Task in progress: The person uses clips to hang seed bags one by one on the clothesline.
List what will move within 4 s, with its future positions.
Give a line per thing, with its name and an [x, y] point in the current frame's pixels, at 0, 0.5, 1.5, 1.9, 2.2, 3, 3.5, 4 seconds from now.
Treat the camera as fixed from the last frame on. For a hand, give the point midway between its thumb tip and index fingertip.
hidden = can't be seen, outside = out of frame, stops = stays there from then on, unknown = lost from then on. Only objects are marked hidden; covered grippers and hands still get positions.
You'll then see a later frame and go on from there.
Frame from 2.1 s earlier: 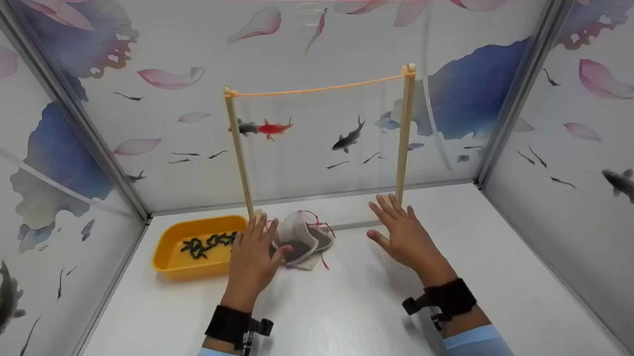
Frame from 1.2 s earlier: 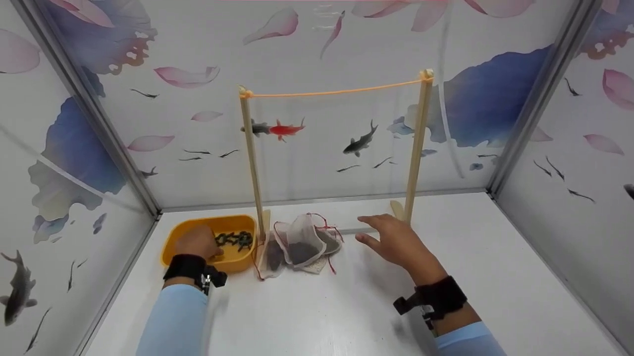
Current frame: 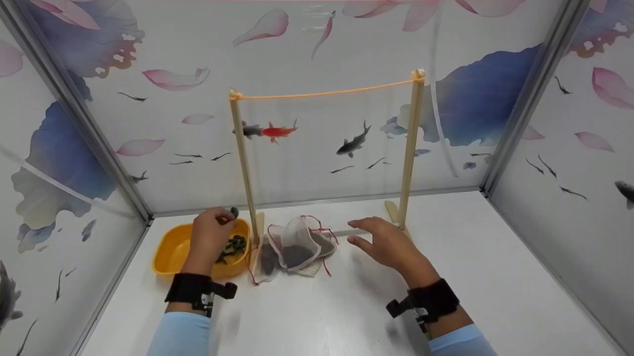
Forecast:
mesh bag of dark gray seeds: [298, 244] [298, 244] [302, 244] [301, 245] [303, 247] [277, 155] [280, 140] [279, 149]
dark green clip: [231, 214] [324, 221] [351, 223] [353, 223] [352, 223] [321, 118] [284, 98] [282, 113]
left hand: [244, 221] [325, 219] [296, 236] [294, 238] [296, 234] [271, 140] [276, 114] [276, 123]
right hand: [353, 233] [349, 223] [364, 224] [365, 223] [364, 223] [334, 118] [291, 90] [287, 108]

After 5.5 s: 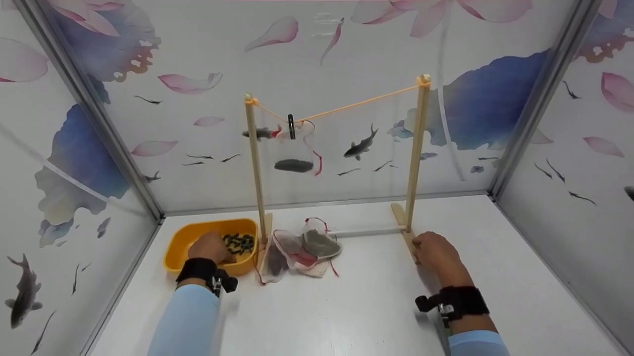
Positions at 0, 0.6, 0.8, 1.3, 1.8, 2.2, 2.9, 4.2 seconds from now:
mesh bag of gray-green seeds: [321, 243] [321, 243] [321, 243] [321, 243] [321, 243] [321, 243] [325, 246] [288, 216]
dark green clip: hidden [227, 236] [220, 220] [285, 225] [301, 233] [327, 237] [350, 225] [361, 220]
left hand: [238, 257] [233, 240] [234, 220] [287, 220] [305, 227] [329, 232] [318, 234] [292, 204]
right hand: [419, 249] [419, 247] [418, 247] [418, 247] [395, 233] [341, 238] [360, 226] [372, 217]

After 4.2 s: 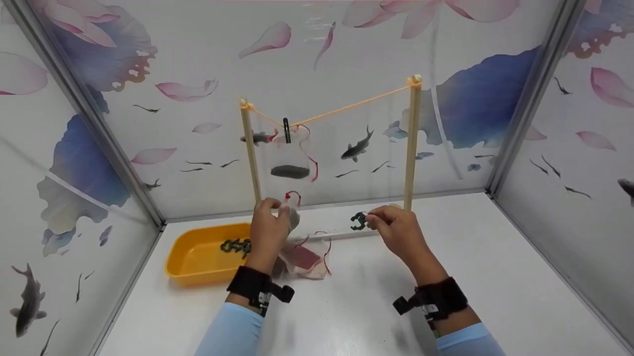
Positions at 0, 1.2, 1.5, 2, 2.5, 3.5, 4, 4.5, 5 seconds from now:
mesh bag of gray-green seeds: [286, 219] [275, 148] [279, 150] [277, 168] [291, 172] stops
dark green clip: [360, 221] [283, 109] [280, 118] [292, 138] stops
dark green clip: hidden hidden hidden hidden hidden hidden [245, 245] [239, 232] [263, 226]
left hand: [290, 206] [271, 129] [277, 129] [276, 142] [261, 195] [252, 254] [251, 250] [247, 234] [270, 221]
right hand: [369, 217] [292, 103] [287, 109] [294, 118] [384, 160] [415, 247] stops

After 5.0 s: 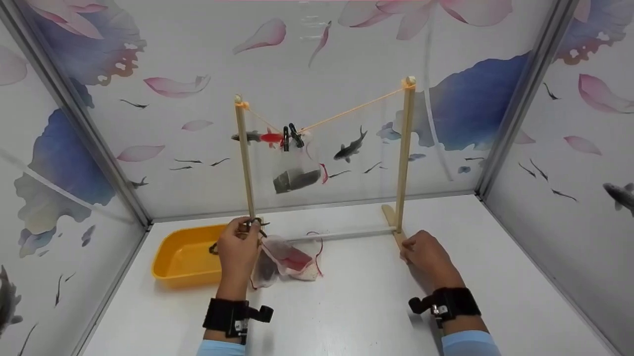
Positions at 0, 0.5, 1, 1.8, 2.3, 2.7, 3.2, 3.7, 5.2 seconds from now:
mesh bag of red seeds: [291, 257] [291, 257] [291, 257] [293, 258] [294, 258] [292, 257] [298, 258] [273, 231] [274, 166]
dark green clip: [255, 226] [284, 236] [306, 239] [323, 244] [332, 239] [336, 237] [339, 235] [341, 232] [278, 125]
left hand: [262, 221] [287, 234] [305, 235] [321, 243] [285, 240] [269, 244] [279, 244] [273, 212] [272, 137]
right hand: [407, 248] [406, 249] [369, 227] [331, 243] [343, 239] [348, 237] [351, 235] [353, 231] [280, 120]

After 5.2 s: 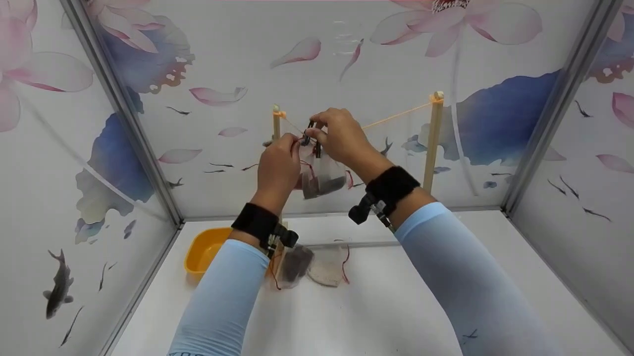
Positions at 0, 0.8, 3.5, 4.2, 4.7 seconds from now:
dark green clip: hidden hidden [248, 242] [295, 228] [322, 238]
left hand: [304, 145] [304, 198] [252, 240] [302, 224] [326, 234]
right hand: [313, 129] [394, 184] [430, 257] [430, 257] [423, 247]

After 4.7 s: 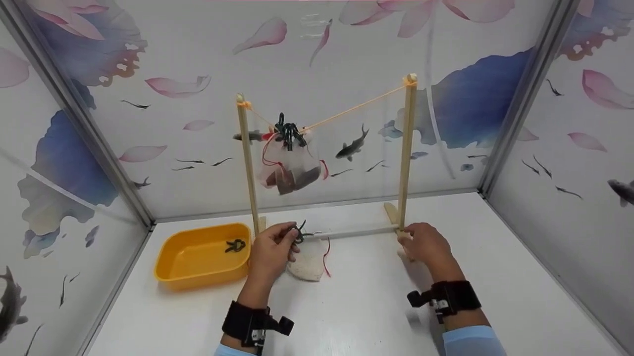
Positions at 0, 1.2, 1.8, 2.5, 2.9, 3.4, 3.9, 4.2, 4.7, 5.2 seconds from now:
mesh bag of white seeds: [308, 261] [308, 261] [320, 279] [313, 270] [267, 228] [257, 160] [260, 159] [265, 163] stops
dark green clip: [299, 233] [328, 244] [341, 236] [346, 233] [348, 206] [305, 126] [275, 117] [271, 126] stops
left hand: [303, 228] [328, 243] [321, 271] [310, 249] [263, 207] [257, 136] [268, 129] [271, 132] [271, 153] [273, 207]
right hand: [403, 234] [341, 244] [352, 234] [358, 232] [361, 206] [319, 126] [283, 110] [278, 119] [309, 126] [386, 185]

